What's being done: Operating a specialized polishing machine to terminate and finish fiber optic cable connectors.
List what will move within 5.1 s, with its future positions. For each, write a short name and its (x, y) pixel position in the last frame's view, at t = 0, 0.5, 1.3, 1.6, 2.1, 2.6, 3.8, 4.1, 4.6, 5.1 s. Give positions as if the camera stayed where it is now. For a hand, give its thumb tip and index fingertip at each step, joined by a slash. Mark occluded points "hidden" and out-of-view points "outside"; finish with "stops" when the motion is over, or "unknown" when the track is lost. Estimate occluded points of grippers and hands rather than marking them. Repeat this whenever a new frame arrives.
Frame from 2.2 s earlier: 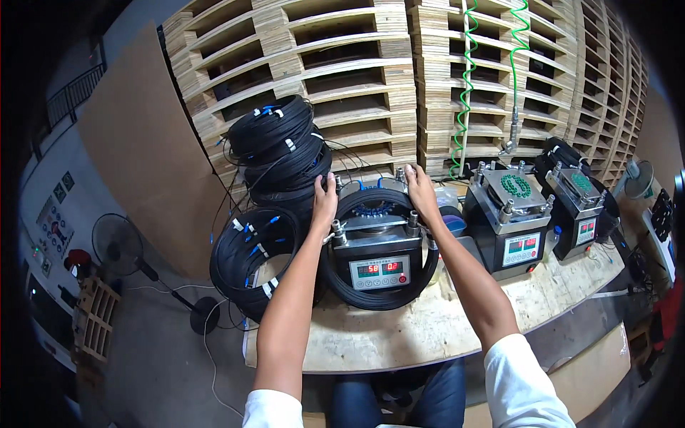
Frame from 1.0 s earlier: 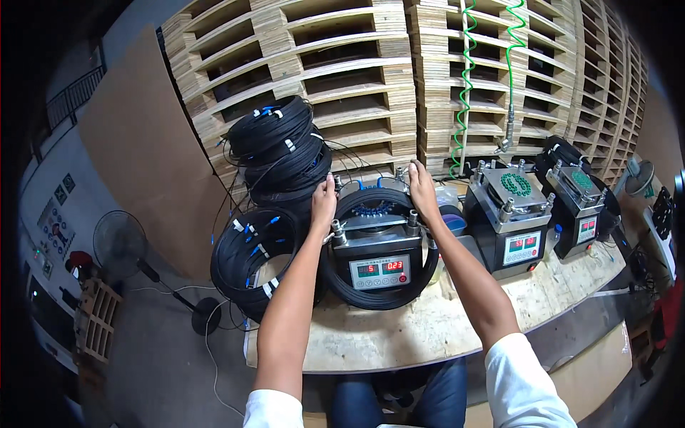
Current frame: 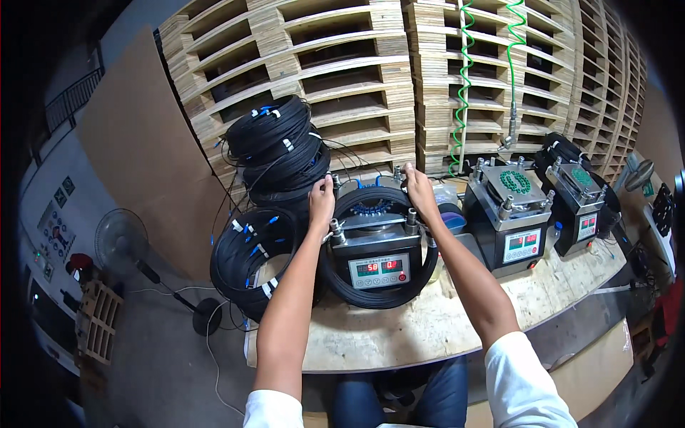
left hand: (331, 175)/(331, 182) (338, 176)/(343, 187) (339, 177)/(344, 193) (340, 177)/(345, 189) (337, 175)/(341, 184) (335, 174)/(335, 181) (331, 174)/(332, 190) (334, 173)/(339, 190) stops

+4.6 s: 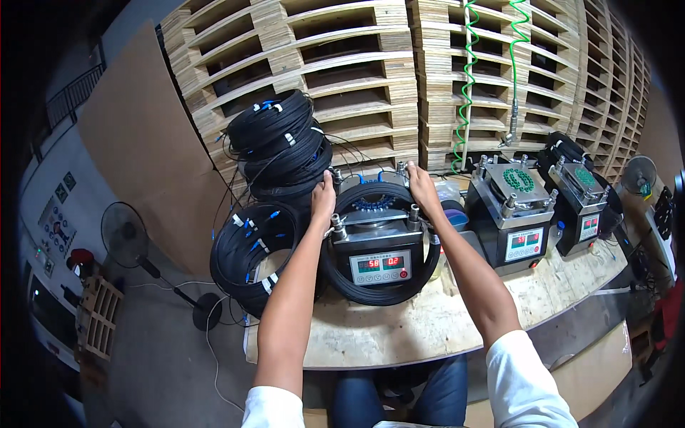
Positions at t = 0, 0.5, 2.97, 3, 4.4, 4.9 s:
left hand: (327, 171)/(336, 189) (327, 171)/(334, 188) (334, 178)/(339, 188) (334, 178)/(339, 188) (329, 177)/(327, 180) (335, 163)/(339, 168)
right hand: (412, 160)/(411, 170) (411, 161)/(412, 168) (407, 152)/(405, 162) (407, 152)/(405, 162) (390, 157)/(394, 149) (405, 161)/(410, 153)

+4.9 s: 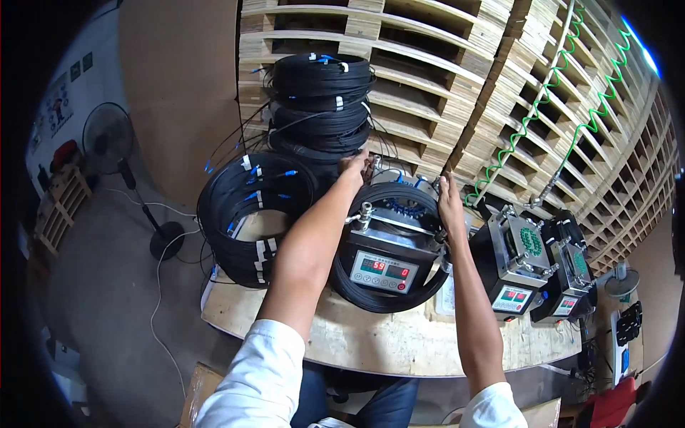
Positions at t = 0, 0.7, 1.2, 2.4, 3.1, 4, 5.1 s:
left hand: (371, 146)/(373, 153) (378, 141)/(395, 164) (367, 204)/(361, 189) (390, 224)/(366, 187) (382, 223)/(357, 188) (391, 213)/(369, 190) (395, 182)/(390, 174)
right hand: (447, 178)/(451, 171) (449, 180)/(453, 175) (449, 176)/(455, 170) (453, 241)/(471, 233) (409, 208)/(417, 214) (422, 188)/(427, 188) (421, 187)/(428, 185)

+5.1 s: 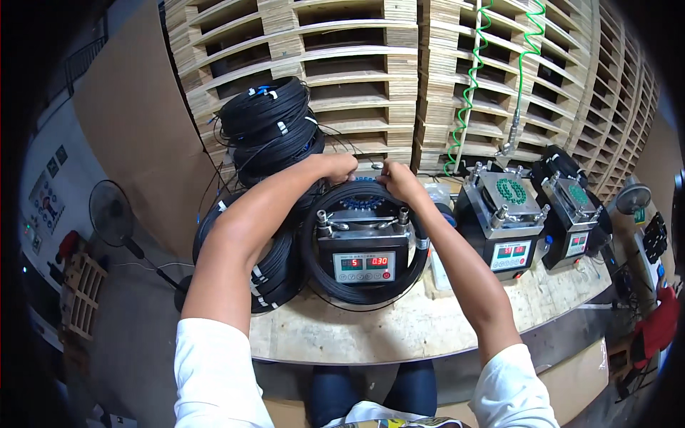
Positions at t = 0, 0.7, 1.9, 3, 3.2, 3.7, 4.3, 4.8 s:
black fiber cable coil with blue connectors: (364, 243) (364, 243) (364, 243) (365, 242) (366, 242) (363, 243) (348, 236) (363, 347)
left hand: (356, 180)/(350, 174) (351, 171)/(346, 169) (320, 182)/(320, 171) (317, 179)/(319, 177) (328, 178)/(329, 179) (348, 200)/(332, 187) (322, 180)/(311, 162) (337, 308)/(333, 301)
right hand: (381, 177)/(388, 173) (377, 177)/(381, 170) (428, 174)/(421, 165) (407, 175)/(405, 170) (405, 177)/(403, 176) (388, 203)/(399, 191) (387, 181)/(398, 172) (391, 307)/(391, 299)

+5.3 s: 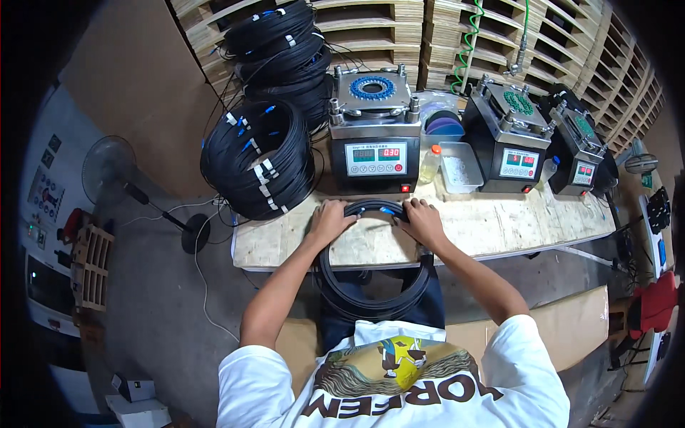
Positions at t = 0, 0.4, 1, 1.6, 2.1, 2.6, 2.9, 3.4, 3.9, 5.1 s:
square metal polishing fixture plate: (372, 89) (372, 89) (372, 89) (368, 86) (350, 63) (337, 62) (333, 65) (327, 66) (326, 67) (334, 63)
metal spray gun with green hose: (518, 63) (518, 63) (518, 63) (518, 63) (518, 63) (518, 63) (518, 63) (518, 63) (516, 66) (420, 71)
left hand: (357, 221)/(348, 211) (355, 213)/(342, 208) (338, 191)/(335, 185) (344, 92)/(344, 88) (333, 87)/(331, 91) (330, 88)/(322, 101) (324, 92)/(318, 108) (319, 96)/(319, 103) (311, 98)/(311, 93) (323, 94)/(322, 90)
right hand: (400, 222)/(411, 209) (403, 214)/(418, 214) (423, 204)/(423, 201) (397, 79)/(405, 88) (369, 38)/(369, 46) (340, 36)/(356, 42) (329, 39)/(348, 44) (375, 58)/(383, 63) (512, 69)/(526, 65) (409, 76)/(411, 69)

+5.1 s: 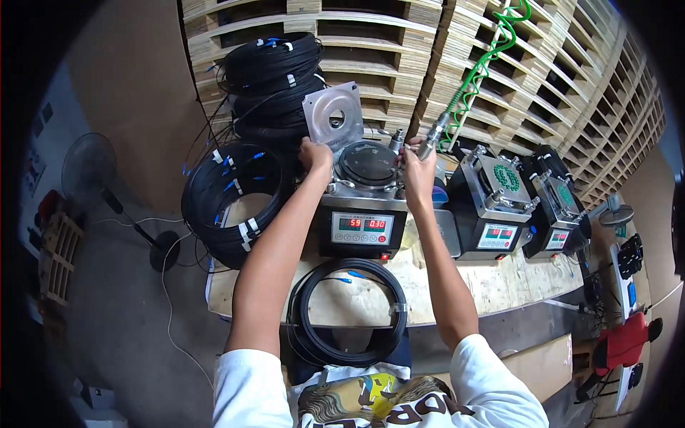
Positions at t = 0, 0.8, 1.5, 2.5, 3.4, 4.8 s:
metal spray gun with green hose: (424, 148) (401, 157) (361, 140) (367, 102) (377, 128) (471, 165)
left hand: (317, 146)/(316, 141) (319, 147)/(319, 140) (324, 152)/(325, 147) (326, 152)/(324, 146) (327, 152)/(326, 147) (373, 172)/(388, 168)
right hand: (409, 148)/(413, 140) (389, 157)/(394, 146) (353, 139)/(361, 131) (370, 94)/(378, 88) (379, 120)/(385, 113) (439, 162)/(442, 150)

